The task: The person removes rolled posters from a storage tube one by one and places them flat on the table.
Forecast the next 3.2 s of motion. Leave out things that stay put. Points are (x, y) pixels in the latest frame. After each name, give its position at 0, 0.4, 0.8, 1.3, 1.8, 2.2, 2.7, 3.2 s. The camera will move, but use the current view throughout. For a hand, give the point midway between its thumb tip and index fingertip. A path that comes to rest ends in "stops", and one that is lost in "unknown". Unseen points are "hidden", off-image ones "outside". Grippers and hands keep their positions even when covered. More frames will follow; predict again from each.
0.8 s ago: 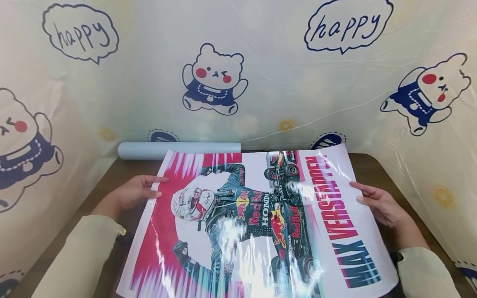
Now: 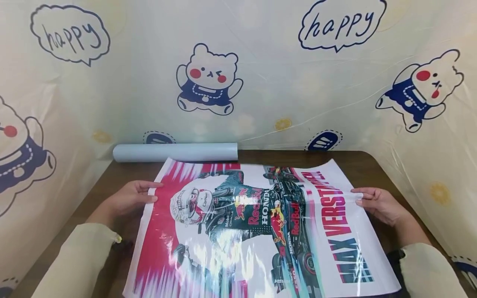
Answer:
right hand: (346, 197) (342, 192) (339, 191) (338, 195) (339, 196) (336, 194) (335, 197) unknown

